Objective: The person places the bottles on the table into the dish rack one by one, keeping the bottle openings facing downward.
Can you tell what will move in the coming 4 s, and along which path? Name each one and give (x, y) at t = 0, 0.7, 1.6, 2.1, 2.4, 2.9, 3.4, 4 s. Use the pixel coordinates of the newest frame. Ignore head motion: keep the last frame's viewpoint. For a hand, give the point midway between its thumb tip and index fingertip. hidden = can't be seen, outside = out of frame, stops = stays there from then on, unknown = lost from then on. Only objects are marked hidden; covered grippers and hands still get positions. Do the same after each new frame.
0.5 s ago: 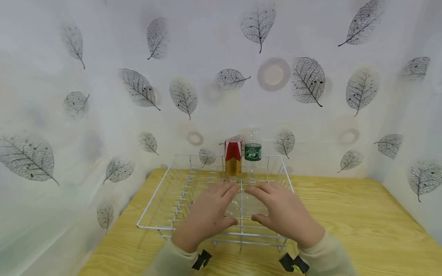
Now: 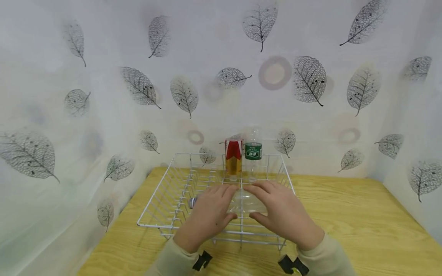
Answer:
clear plastic bottle with purple base and label: (242, 202) (242, 189) (244, 186) (250, 193) (251, 194) (256, 192) (263, 191) (267, 189)
left hand: (239, 202) (233, 193) (244, 195) (251, 200) (252, 200) (247, 196) (240, 195) (205, 186)
right hand: (246, 201) (259, 186) (258, 178) (250, 184) (249, 185) (256, 180) (264, 175) (269, 173)

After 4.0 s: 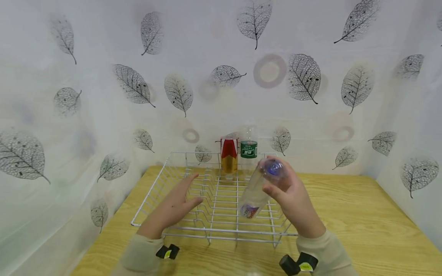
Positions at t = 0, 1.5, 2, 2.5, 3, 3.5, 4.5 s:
clear plastic bottle with purple base and label: (262, 188) (263, 187) (263, 185) (262, 176) (264, 157) (265, 155) (264, 152)
left hand: (200, 186) (155, 185) stops
right hand: (264, 172) (265, 171) (267, 167) (267, 158) (267, 137) stops

